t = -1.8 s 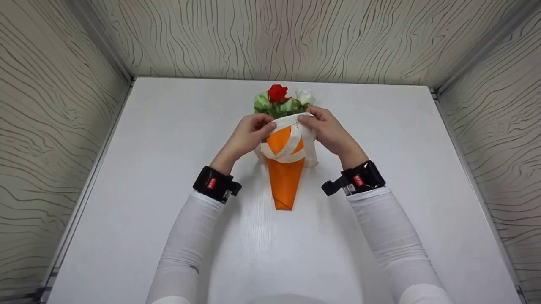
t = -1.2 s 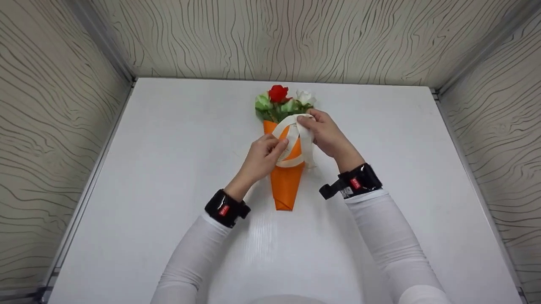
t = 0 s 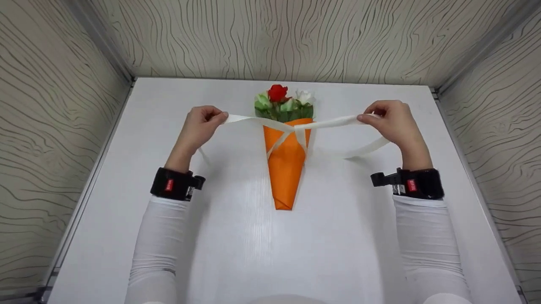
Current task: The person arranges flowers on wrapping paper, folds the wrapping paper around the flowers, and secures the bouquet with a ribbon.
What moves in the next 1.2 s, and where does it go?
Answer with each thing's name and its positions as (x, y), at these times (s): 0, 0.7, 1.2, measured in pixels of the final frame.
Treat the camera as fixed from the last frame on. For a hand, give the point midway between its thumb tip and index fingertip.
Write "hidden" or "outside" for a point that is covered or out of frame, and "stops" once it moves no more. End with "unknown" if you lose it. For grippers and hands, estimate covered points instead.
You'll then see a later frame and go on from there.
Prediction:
cream satin ribbon: (293, 129) (286, 154) (285, 157)
left hand: (233, 125) (190, 150) (180, 159)
right hand: (366, 124) (380, 160) (381, 172)

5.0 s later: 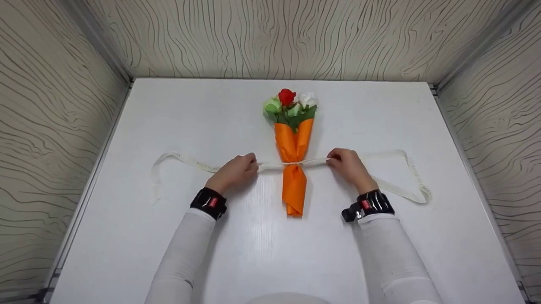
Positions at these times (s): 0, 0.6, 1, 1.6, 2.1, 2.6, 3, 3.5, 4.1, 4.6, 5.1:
left hand: (264, 177) (260, 177) (262, 180) (288, 158) (295, 160) (297, 163) stops
right hand: (334, 167) (335, 166) (336, 165) (335, 167) (335, 166) (347, 167) (374, 167) (375, 172) (371, 158) (372, 132) (327, 103)

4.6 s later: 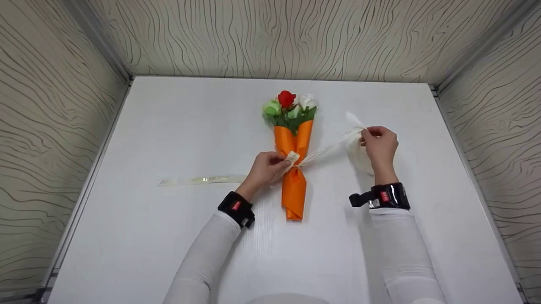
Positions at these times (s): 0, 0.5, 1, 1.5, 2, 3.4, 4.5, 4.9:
left hand: (297, 170) (297, 170) (297, 171) (297, 169) (297, 160) (248, 176) (260, 171) (297, 176)
right hand: (370, 138) (326, 110) (289, 124) (300, 140) (303, 158) (313, 148) stops

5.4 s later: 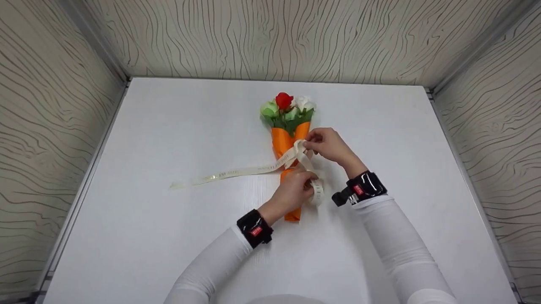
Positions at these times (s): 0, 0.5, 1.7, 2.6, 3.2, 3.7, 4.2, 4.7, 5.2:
cream satin ribbon: (297, 158) (297, 161) (290, 167) (289, 168) (290, 168) (289, 167) (288, 165) stops
left hand: (322, 191) (301, 172) (283, 154) (275, 155) (279, 154) (279, 153) (279, 155) (279, 157) (284, 164)
right hand: (310, 151) (308, 151) (326, 189) (407, 151) (305, 180) (307, 173) (302, 172) (296, 160) (294, 162)

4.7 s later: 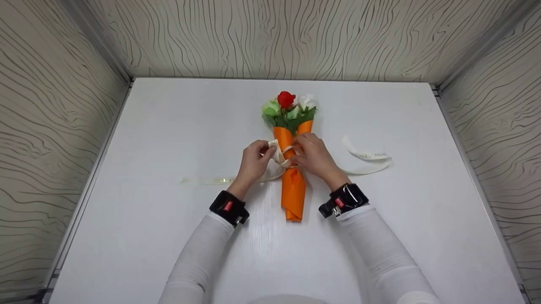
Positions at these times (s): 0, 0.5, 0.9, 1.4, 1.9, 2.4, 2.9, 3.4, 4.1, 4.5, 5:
cream satin ribbon: (288, 164) (287, 162) (290, 165) (291, 165) (292, 164) (294, 162) (293, 162) (295, 161) (297, 160) (299, 160) (302, 161)
left hand: (281, 157) (286, 164) (299, 182) (298, 185) (291, 160) (292, 161) (290, 162) (288, 162) (278, 161) (270, 157) (262, 158)
right hand: (298, 159) (297, 161) (299, 160) (298, 155) (298, 157) (310, 156) (308, 185) (316, 175) (320, 164) (322, 160) (330, 157)

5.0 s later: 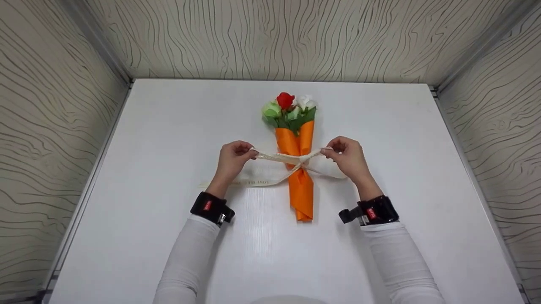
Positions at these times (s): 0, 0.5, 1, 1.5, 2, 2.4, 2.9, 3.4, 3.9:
cream satin ribbon: (302, 161) (302, 164) (299, 167) (298, 169) (297, 168) (297, 168) (295, 168) (296, 165) (295, 170)
left hand: (262, 159) (245, 162) (235, 168) (233, 169) (231, 170) (231, 171) (230, 172) (229, 167) (228, 172)
right hand: (330, 157) (338, 162) (344, 175) (345, 178) (346, 176) (351, 173) (350, 175) (354, 170) (351, 177)

